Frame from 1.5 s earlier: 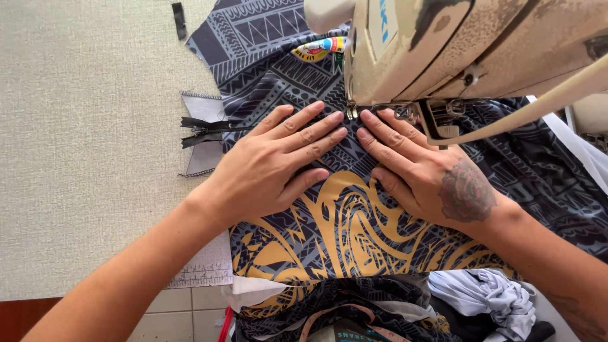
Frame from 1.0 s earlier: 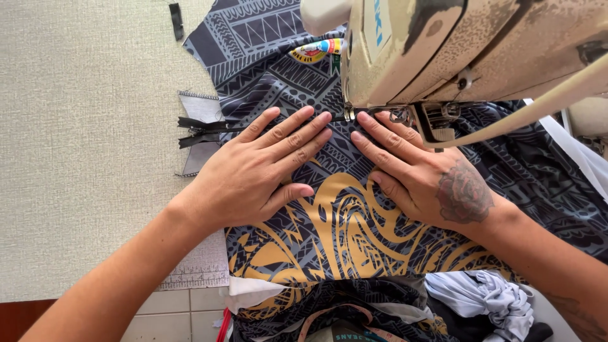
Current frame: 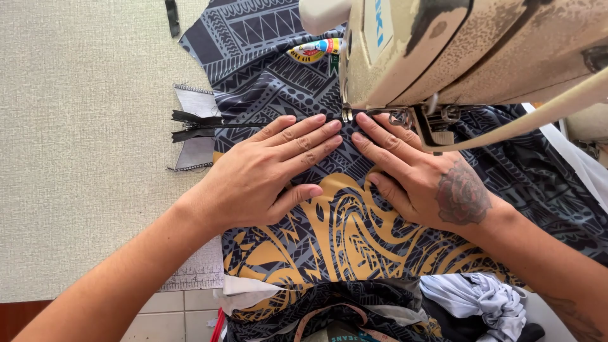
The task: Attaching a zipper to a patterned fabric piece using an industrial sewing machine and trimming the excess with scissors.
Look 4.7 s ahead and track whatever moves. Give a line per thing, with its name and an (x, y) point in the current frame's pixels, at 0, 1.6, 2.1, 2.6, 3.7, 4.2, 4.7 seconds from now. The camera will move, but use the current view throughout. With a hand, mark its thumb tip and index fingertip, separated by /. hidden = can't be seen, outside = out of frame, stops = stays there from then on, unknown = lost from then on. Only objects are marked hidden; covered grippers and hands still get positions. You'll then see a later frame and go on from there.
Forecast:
navy and gold patterned fabric with black zipper: (357, 176) (373, 170) (375, 173) (377, 177) (337, 152) (352, 153) (350, 150)

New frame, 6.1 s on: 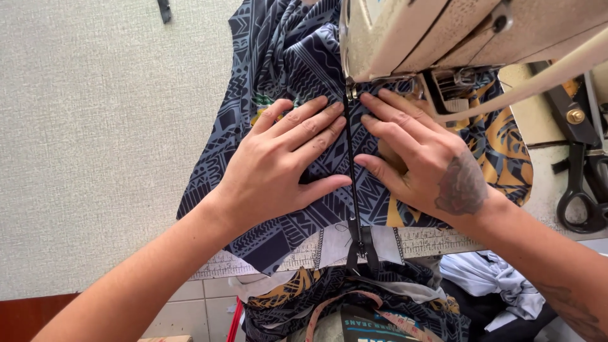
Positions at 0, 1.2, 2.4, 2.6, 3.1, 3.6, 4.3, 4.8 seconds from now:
navy and gold patterned fabric with black zipper: (347, 133) (345, 128) (332, 104) (332, 104) (320, 91) (300, 81) (302, 83) (298, 74)
left hand: (352, 177)/(345, 121) (348, 178)/(345, 119) (348, 178)/(348, 128) (347, 177)/(348, 127) (343, 159)/(345, 106) (338, 133)/(342, 103) (344, 167)/(346, 130) (342, 153)/(345, 117)
right hand: (357, 160)/(365, 123) (359, 158)/(364, 124) (364, 169)/(363, 135) (364, 169)/(363, 133) (365, 152)/(363, 112) (366, 139)/(366, 133) (371, 174)/(375, 152) (373, 159)/(374, 137)

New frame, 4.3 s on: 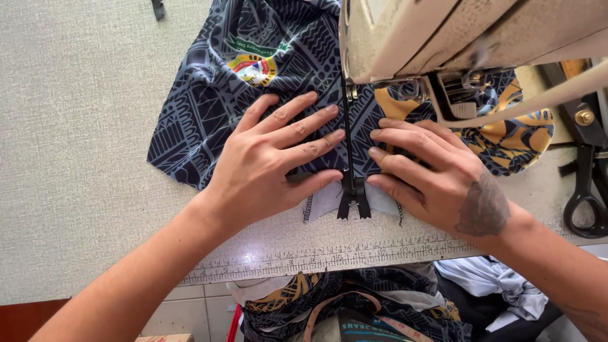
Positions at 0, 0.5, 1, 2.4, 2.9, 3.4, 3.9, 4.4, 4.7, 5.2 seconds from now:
navy and gold patterned fabric with black zipper: (299, 85) (295, 77) (277, 59) outside (103, 18) (184, 188) (201, 183) (189, 201) (182, 204) (195, 210)
left hand: (342, 172)/(345, 134) (341, 158)/(344, 121) (334, 131)/(339, 93) (302, 37)/outside (162, 93)/(101, 56) (199, 265)/(194, 242) (216, 258)/(141, 216) (122, 275)/(102, 261) (117, 221)/(56, 237) (184, 199)/(161, 164)
right hand: (371, 180)/(375, 157) (373, 164)/(374, 141) (369, 139)/(368, 103) unknown

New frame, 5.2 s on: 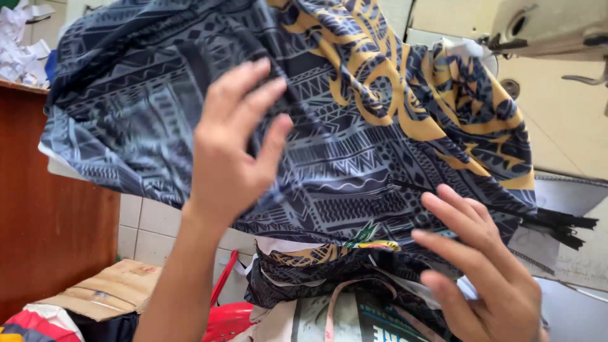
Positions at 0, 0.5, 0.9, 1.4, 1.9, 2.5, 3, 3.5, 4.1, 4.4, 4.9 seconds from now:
navy and gold patterned fabric with black zipper: (299, 133) (286, 134) (295, 127) (309, 124) (315, 127) (291, 114) (308, 121) (279, 125) (280, 121) (280, 123) (310, 108)
left hand: (290, 120)/(281, 78) (257, 170)/(229, 118) (399, 206)/(405, 146) (398, 254)/(383, 134) (312, 170)/(291, 90) (431, 104)/(436, 45) (450, 99)/(465, 70) (494, 93)/(479, 97) (480, 92)/(462, 96) (464, 63)/(451, 74) (459, 46)/(472, 27)
right hand: (414, 277)/(408, 224) (388, 254)/(388, 204) (383, 250)/(391, 203) (486, 286)/(488, 235) (439, 232)/(443, 214) (419, 235)/(417, 206) (514, 196)/(510, 183) (397, 223)/(397, 198) (400, 224)/(397, 199) (403, 223)/(401, 195) (445, 197)/(455, 162)

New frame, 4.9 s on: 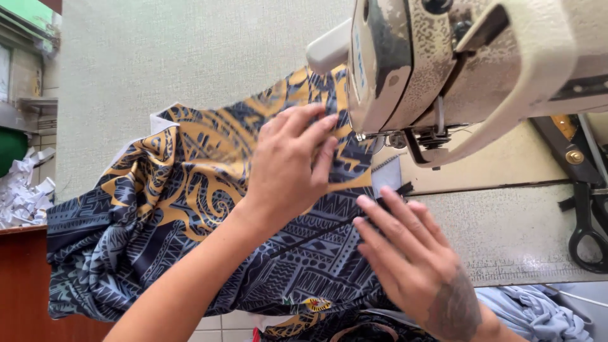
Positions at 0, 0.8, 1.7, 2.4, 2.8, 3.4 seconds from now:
navy and gold patterned fabric with black zipper: (233, 209) (236, 186) (251, 177) (251, 175) (252, 161) (246, 178)
left hand: (330, 132)/(336, 116) (351, 184)/(353, 136) (350, 178)/(352, 128) (349, 170)/(352, 121) (347, 149)/(353, 102) (377, 159)/(392, 143)
right hand: (361, 245)/(358, 216) (368, 248)/(368, 190) (366, 238)/(365, 183) (363, 233)/(364, 175) (358, 215)/(361, 157) (431, 162)/(458, 161)

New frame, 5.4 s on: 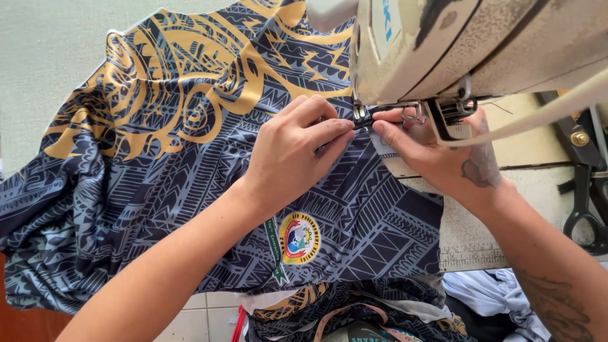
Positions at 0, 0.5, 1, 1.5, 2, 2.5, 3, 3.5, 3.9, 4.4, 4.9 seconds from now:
navy and gold patterned fabric with black zipper: (223, 161) (226, 157) (225, 158) (228, 153) (229, 150) (222, 159) (224, 155) (216, 166) (215, 173) (206, 138) (196, 163)
left hand: (354, 128)/(350, 127) (350, 120)/(345, 123) (353, 121)/(352, 121) (355, 120)/(353, 121) (359, 114)/(355, 118) (351, 116)/(348, 121) (352, 113)/(350, 116) (296, 120)/(304, 95) (158, 171)/(106, 137) (159, 108)/(89, 53) (266, 110)/(262, 80)
right hand: (378, 126)/(383, 123) (399, 120)/(392, 108) (374, 127)/(386, 92) (445, 87)/(393, 79) (442, 81)/(398, 77) (428, 100)/(416, 98) (409, 129)/(418, 131) (430, 234)/(423, 224) (404, 213)/(384, 188) (365, 213)/(352, 177) (362, 217)/(353, 174)

